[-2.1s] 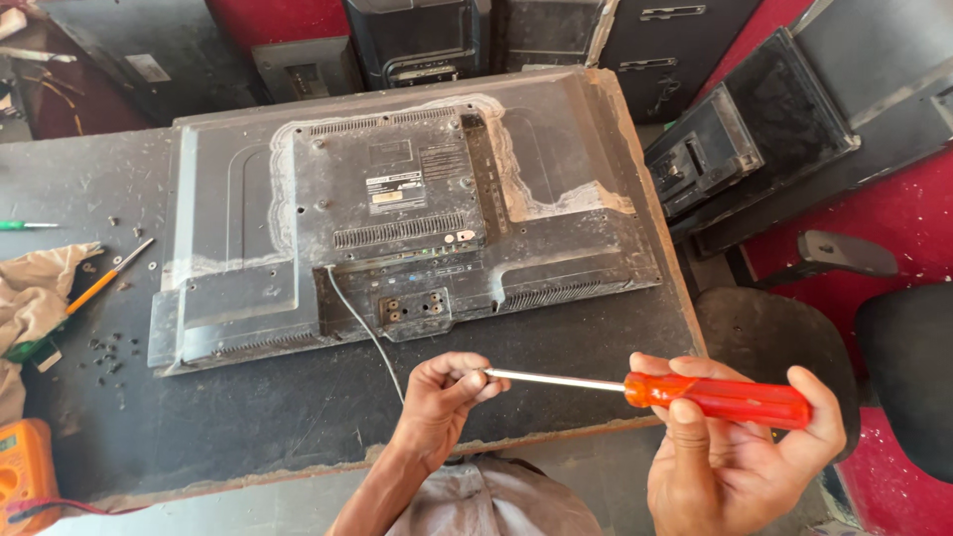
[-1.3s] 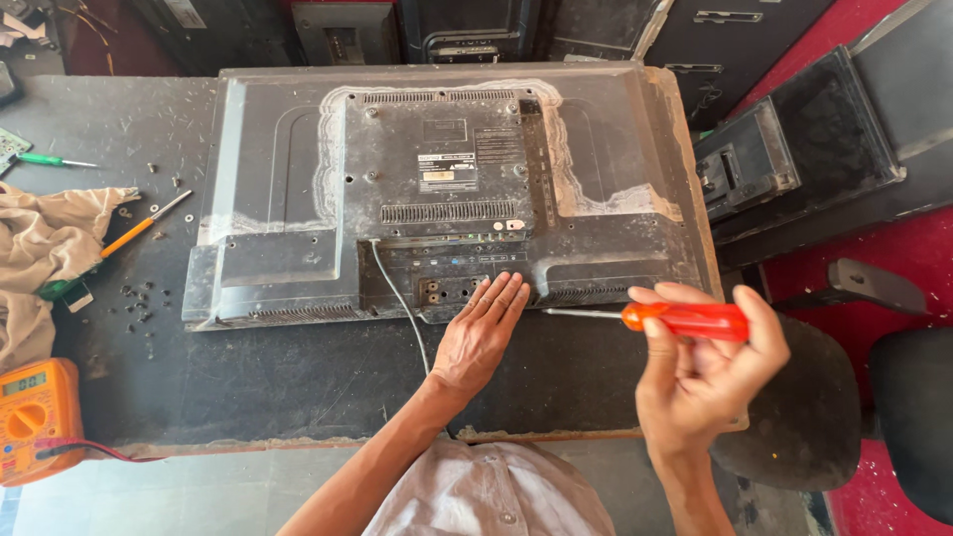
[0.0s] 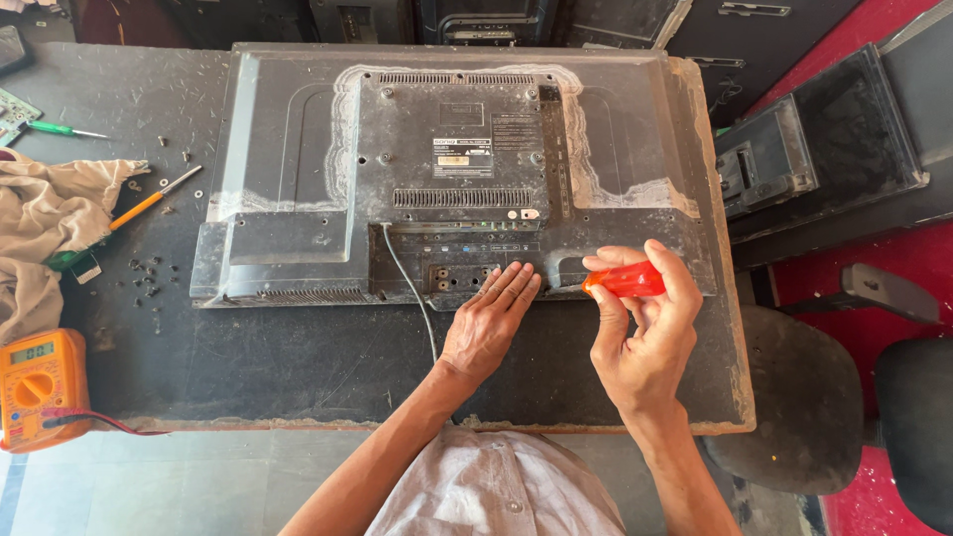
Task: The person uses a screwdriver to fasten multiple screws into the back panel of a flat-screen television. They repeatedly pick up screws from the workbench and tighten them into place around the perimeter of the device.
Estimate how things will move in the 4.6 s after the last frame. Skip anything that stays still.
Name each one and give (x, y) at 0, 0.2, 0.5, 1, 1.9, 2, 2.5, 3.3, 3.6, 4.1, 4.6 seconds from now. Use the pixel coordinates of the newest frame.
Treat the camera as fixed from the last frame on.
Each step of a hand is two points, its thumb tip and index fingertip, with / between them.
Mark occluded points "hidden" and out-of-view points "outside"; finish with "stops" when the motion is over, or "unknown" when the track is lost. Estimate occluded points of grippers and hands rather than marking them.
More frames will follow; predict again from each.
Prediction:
red-handled screwdriver: (605, 281) (603, 283) (602, 284) (599, 287) (594, 268) (594, 263) (590, 253) stops
right hand: (600, 283)/(651, 247) (599, 284)/(650, 247) (596, 286)/(648, 250) (592, 289)/(640, 253) (573, 262)/(616, 206) (573, 261)/(614, 202) (569, 250)/(607, 185) (569, 252)/(608, 184) (564, 249)/(604, 183) (566, 247)/(602, 184) (580, 242)/(597, 191)

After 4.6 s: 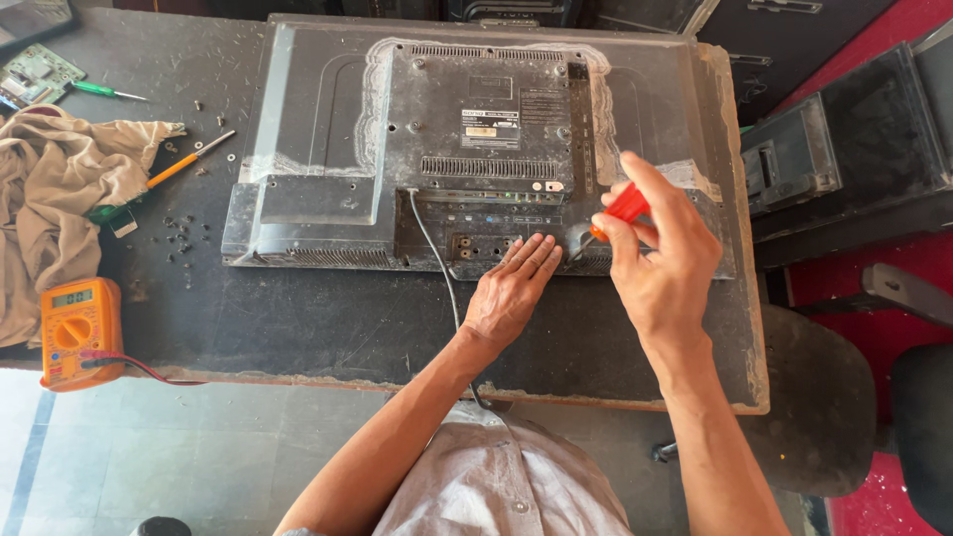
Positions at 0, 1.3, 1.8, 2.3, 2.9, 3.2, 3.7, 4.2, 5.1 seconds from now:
red-handled screwdriver: (610, 220) hidden hidden hidden (446, 310) (440, 296) (425, 294) (388, 288) (430, 261)
small screw: hidden hidden hidden hidden (382, 303) (386, 298) (384, 308) (390, 309) (347, 260)
left hand: (530, 282)/(556, 248) (184, 304)/(150, 264) (145, 300)/(133, 277) (147, 281)/(148, 269) (367, 305)/(371, 297) (372, 302)/(377, 293) (377, 307)/(382, 302) (384, 310)/(389, 306) (393, 313)/(393, 282)

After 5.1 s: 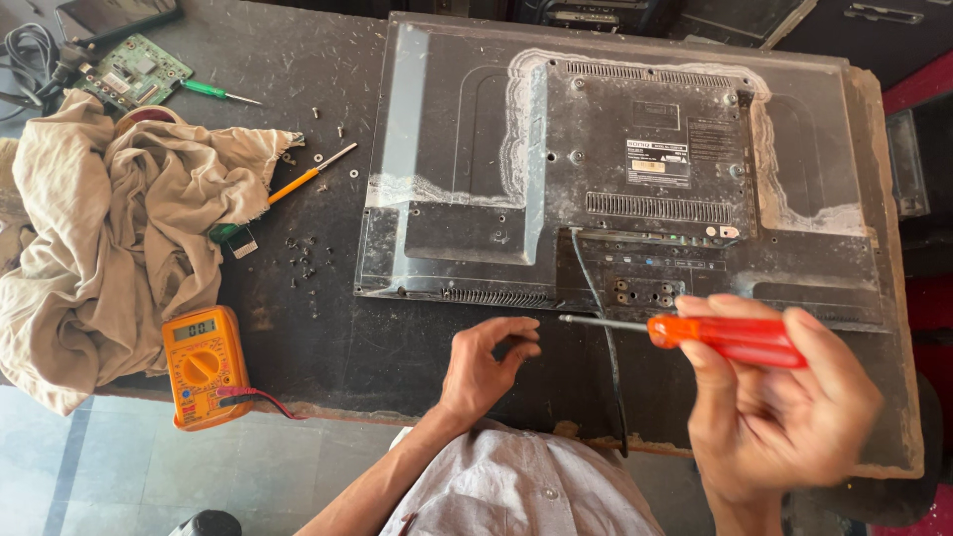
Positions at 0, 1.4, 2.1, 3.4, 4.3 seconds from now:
red-handled screwdriver: (679, 332) (618, 293) (619, 288) stops
left hand: (533, 346)/(536, 315) (502, 313)/(524, 273) stops
right hand: (701, 335)/(795, 321) (608, 295)/(660, 249) (607, 289)/(655, 233) (609, 279)/(664, 223) (613, 295)/(661, 244)

